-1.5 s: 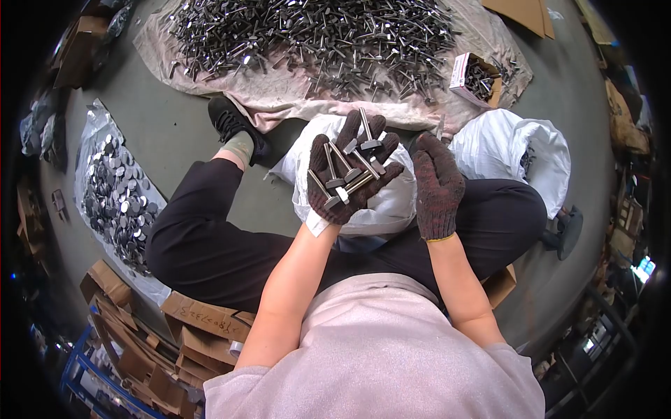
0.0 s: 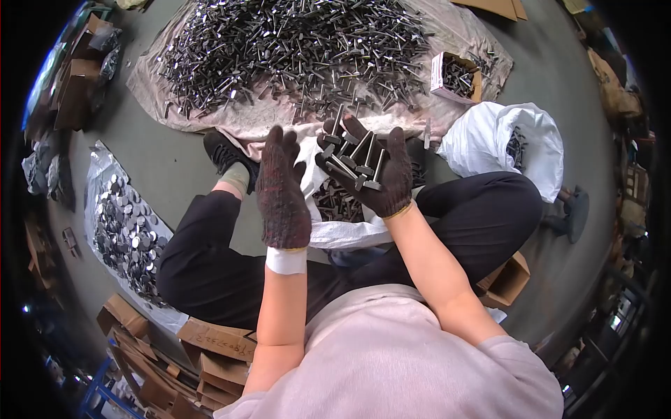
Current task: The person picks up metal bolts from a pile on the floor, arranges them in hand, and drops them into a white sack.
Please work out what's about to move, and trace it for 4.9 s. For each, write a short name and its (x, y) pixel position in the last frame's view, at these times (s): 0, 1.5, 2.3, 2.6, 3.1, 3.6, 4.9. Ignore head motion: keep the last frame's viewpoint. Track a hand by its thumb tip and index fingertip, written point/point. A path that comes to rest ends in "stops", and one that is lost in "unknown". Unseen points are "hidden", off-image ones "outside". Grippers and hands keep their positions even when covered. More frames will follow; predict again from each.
left hand: (268, 149)/(277, 130) (244, 143)/(249, 134) (365, 110)/(364, 78) (363, 102)/(356, 81) (394, 92)/(401, 78) (411, 95)/(415, 87) (380, 74)/(371, 68)
right hand: (408, 125)/(347, 118) (421, 116)/(404, 117) (429, 129)/(427, 108) (436, 130)/(427, 101) (442, 130)/(436, 106) (441, 121)/(433, 94) (444, 134)/(434, 105)

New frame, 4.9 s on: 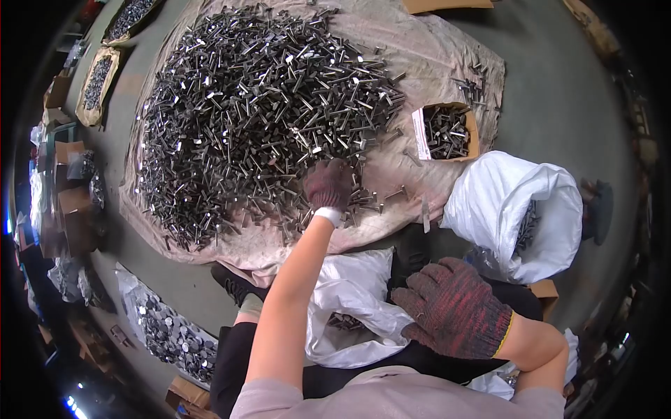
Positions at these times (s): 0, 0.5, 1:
handful of metal bolts: hidden (332, 165) (368, 200)
left hand: (353, 173)/(341, 167) (349, 160)/(338, 157) (368, 210)/(367, 201)
right hand: (414, 332)/(404, 296) (412, 327)/(410, 291) (431, 252)/(436, 220)

